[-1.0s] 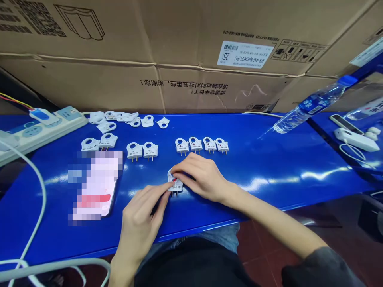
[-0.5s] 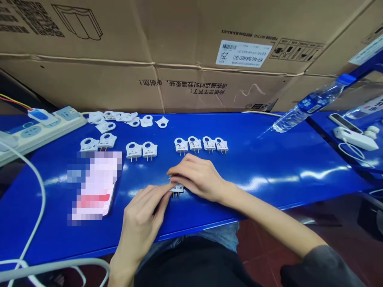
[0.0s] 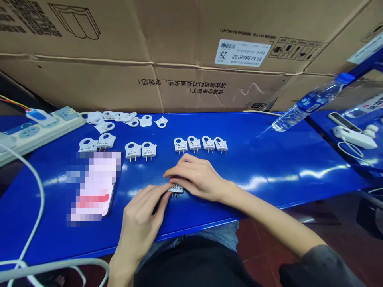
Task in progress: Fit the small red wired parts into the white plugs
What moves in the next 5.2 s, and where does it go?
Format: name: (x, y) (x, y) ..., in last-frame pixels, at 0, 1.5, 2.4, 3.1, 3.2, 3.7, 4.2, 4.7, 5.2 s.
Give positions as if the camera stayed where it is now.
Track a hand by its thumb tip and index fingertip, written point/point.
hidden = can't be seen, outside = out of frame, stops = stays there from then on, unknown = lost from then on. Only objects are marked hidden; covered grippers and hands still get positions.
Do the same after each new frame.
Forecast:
white plug with ring top: (176, 187) (166, 151) hidden (165, 147) stops
white plug with ring top: (148, 150) (148, 150) (148, 150) (164, 174) (164, 176) (165, 176) (165, 176) (166, 176) (170, 179)
left hand: (168, 195)/(175, 185) (162, 191)/(157, 181) (160, 192)/(159, 183) (157, 191)/(154, 176) (158, 192)/(161, 182) (159, 189)/(160, 180) (159, 189)/(160, 180) (160, 189)/(161, 181) (164, 191)/(166, 182)
right hand: (171, 180)/(164, 177) (172, 159)/(167, 143) (151, 162)/(143, 138) (167, 189)/(158, 164) (168, 192)/(158, 166) (182, 169)/(178, 163) (178, 170)/(177, 170) (180, 165)/(168, 160) (172, 174)/(169, 171)

